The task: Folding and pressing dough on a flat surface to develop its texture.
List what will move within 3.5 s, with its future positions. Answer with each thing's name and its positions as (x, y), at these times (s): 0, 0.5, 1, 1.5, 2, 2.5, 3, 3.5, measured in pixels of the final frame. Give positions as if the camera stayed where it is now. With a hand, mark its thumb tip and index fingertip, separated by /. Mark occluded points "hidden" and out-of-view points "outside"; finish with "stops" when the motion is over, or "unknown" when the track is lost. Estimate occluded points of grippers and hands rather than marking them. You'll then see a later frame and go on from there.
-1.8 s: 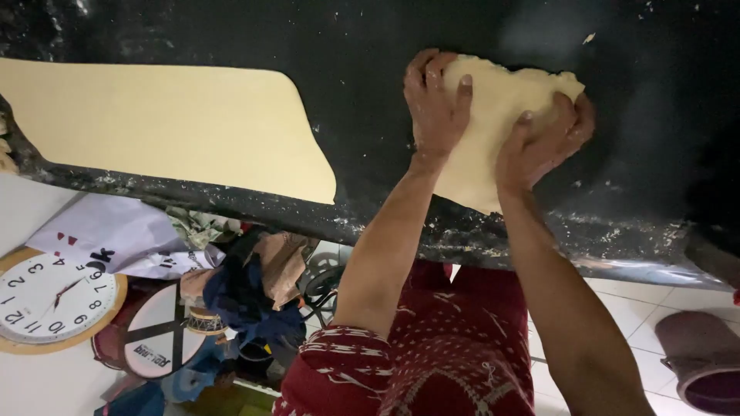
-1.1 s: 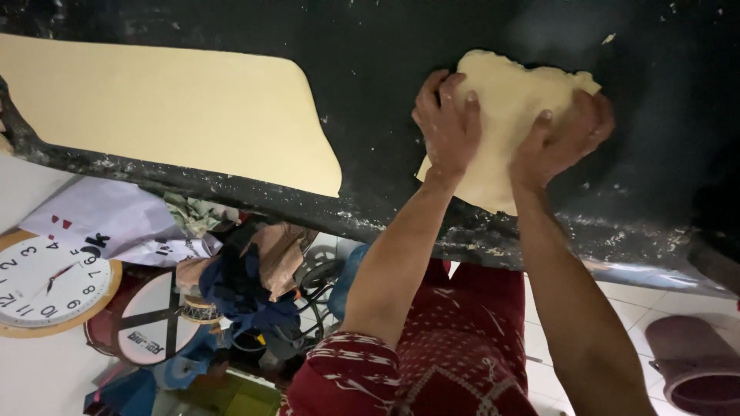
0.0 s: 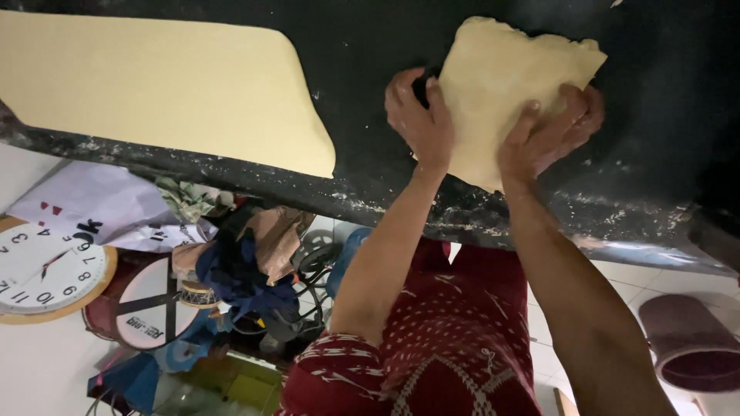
small thick piece of pale yellow dough: (509, 102) (511, 101) (512, 99) (507, 98) (512, 100) (514, 93) (508, 92) (491, 90)
left hand: (425, 79)/(420, 70) (441, 93)/(436, 77) (446, 94)/(441, 75) (439, 90)/(435, 77) (426, 100)/(412, 93) (412, 102)/(399, 113) (412, 96)/(402, 106) (427, 99)/(421, 88)
right hand: (542, 102)/(563, 90) (547, 108)/(567, 90) (527, 124)/(550, 109) (509, 128)/(536, 105) (508, 123)/(538, 104) (504, 106)/(519, 91) (464, 68)/(457, 69) (466, 71)/(451, 66)

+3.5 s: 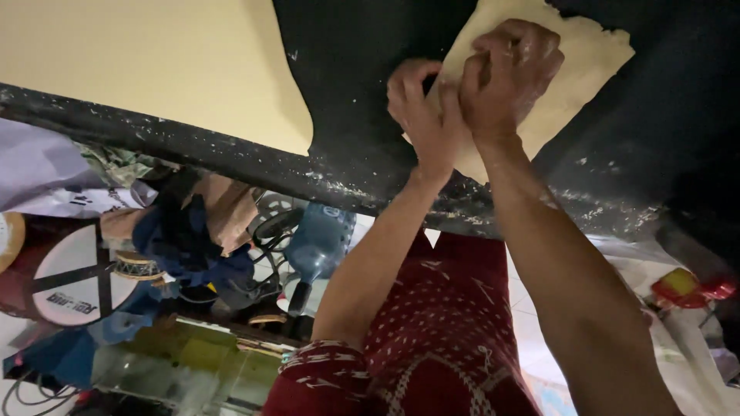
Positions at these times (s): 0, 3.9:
small thick piece of pale yellow dough: (523, 83) (520, 100)
left hand: (441, 82)/(437, 69) (490, 62)/(482, 44)

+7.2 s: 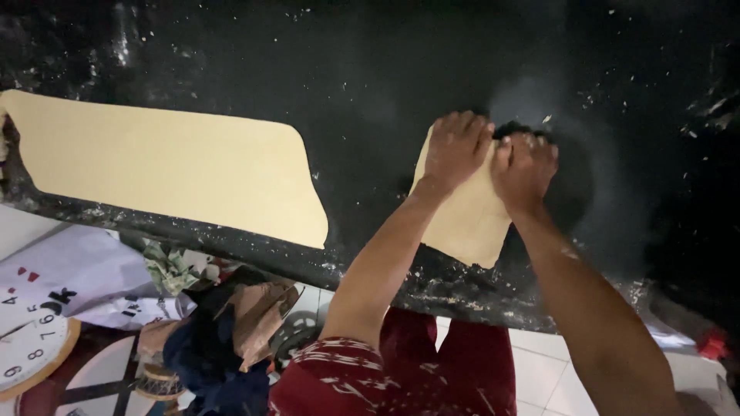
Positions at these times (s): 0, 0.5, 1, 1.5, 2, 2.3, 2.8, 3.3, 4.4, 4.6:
small thick piece of pale yellow dough: (471, 194) (472, 197) (470, 197) (462, 193) (466, 199) (492, 161) (459, 185) stops
left hand: (488, 129)/(479, 129) (467, 124)/(458, 126) (468, 128)/(461, 127) (435, 187)/(405, 165) (450, 217)/(430, 186) (468, 198)/(482, 190) (442, 209)/(438, 187) (448, 115)/(437, 113) (459, 96)/(448, 95) (438, 107)/(435, 99)
right hand: (505, 139)/(509, 147) (506, 133)/(509, 148) (510, 155)/(533, 138) (504, 151)/(518, 141) (516, 152)/(526, 145) (597, 139)/(561, 111) (520, 185)/(526, 174) (463, 125)/(473, 112) (481, 132)/(494, 117) (484, 128)/(492, 119)

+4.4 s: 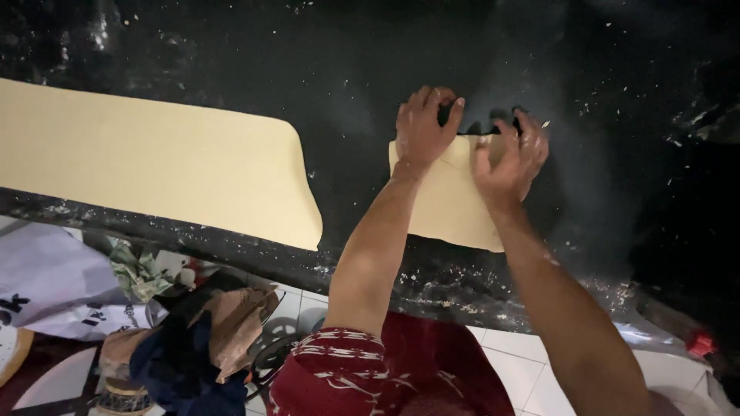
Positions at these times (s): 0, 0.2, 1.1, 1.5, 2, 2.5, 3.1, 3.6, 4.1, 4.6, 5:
small thick piece of pale yellow dough: (459, 192) (457, 193) (457, 186) (460, 190) (453, 193) (438, 233) (437, 236) (442, 216) (446, 200) (443, 242) (447, 246)
left hand: (463, 102)/(450, 101) (442, 112)/(438, 104) (431, 130)/(423, 120) (430, 125)/(424, 125) (428, 134)/(419, 141) (421, 237)/(422, 185) (435, 270)/(433, 219) (444, 228)/(431, 189) (455, 186)/(430, 164) (431, 231)/(426, 208) (443, 216)/(432, 221)
right hand: (483, 138)/(496, 123) (485, 134)/(494, 126) (474, 144)/(493, 135) (438, 187)/(483, 135) (448, 191)/(480, 136) (455, 227)/(451, 213) (422, 280)/(437, 214) (437, 214)/(449, 184) (454, 159)/(467, 165) (433, 262)/(445, 238) (453, 220)/(465, 213)

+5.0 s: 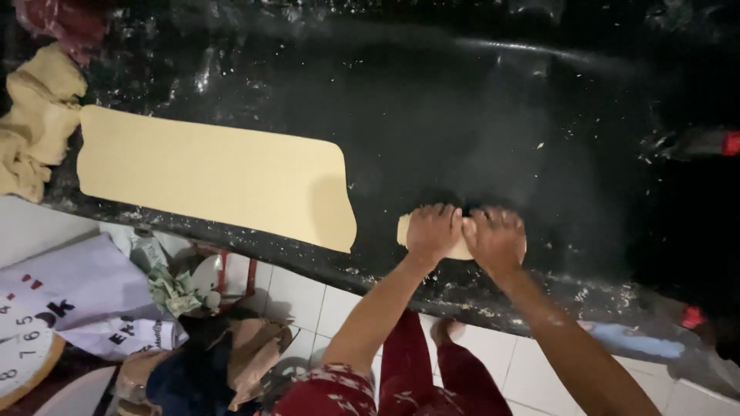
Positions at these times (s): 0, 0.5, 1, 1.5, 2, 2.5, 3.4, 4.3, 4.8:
small thick piece of pale yellow dough: (461, 237) (460, 209) (462, 204) (462, 181) (460, 179) (462, 167) (457, 159) (443, 198) (443, 197)
left hand: (457, 209)/(448, 217) (459, 157)/(451, 163) (470, 156)/(464, 160) (477, 125)/(469, 128) (465, 106)/(460, 113) (459, 120)/(449, 115) (450, 96)/(446, 84) (427, 222)/(432, 210) (435, 161)/(424, 146)
right hand: (465, 215)/(476, 208) (476, 167)/(483, 178) (480, 139)/(485, 149) (484, 135)/(486, 141) (469, 132)/(476, 148) (464, 100)/(476, 119) (477, 97)/(484, 106) (453, 219)/(452, 206) (456, 181)/(454, 179)

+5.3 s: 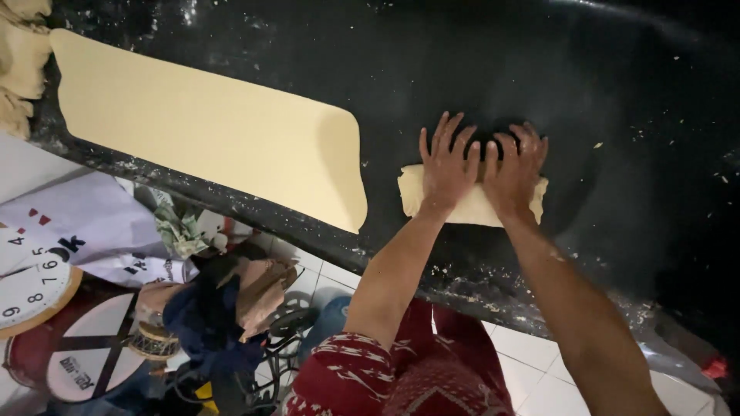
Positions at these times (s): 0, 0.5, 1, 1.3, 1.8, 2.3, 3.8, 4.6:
small thick piece of pale yellow dough: (473, 195) (473, 193) (474, 188) (473, 188) (475, 186) (470, 204) (472, 229) (474, 205)
left hand: (478, 143)/(474, 128) (478, 154)/(476, 140) (490, 134)/(481, 120) (495, 130)/(485, 115) (461, 169)/(459, 151) (479, 229)/(463, 191) (480, 265)/(475, 232) (475, 214)/(473, 195)
right hand: (490, 141)/(498, 134) (492, 124)/(496, 129) (506, 156)/(503, 158) (499, 152)/(503, 152) (520, 130)/(519, 138) (497, 170)/(502, 157) (463, 227)/(473, 223) (481, 168)/(486, 166)

